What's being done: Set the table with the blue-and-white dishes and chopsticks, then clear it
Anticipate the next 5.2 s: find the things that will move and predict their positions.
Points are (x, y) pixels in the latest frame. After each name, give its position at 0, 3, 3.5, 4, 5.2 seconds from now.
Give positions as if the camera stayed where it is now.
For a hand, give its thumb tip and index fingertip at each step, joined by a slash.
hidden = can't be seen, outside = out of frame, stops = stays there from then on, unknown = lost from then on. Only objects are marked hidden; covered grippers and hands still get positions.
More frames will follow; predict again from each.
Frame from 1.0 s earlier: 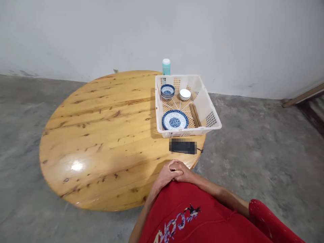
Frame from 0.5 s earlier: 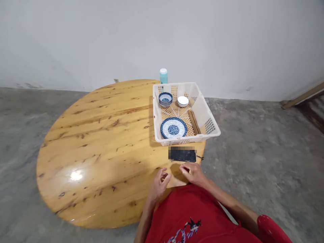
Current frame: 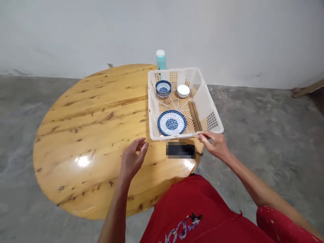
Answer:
blue-and-white patterned plate: (172, 124) (172, 146) outside outside (96, 191)
left hand: (148, 145)/(146, 140) (154, 164)/(151, 155) outside outside (79, 190)/(89, 179)

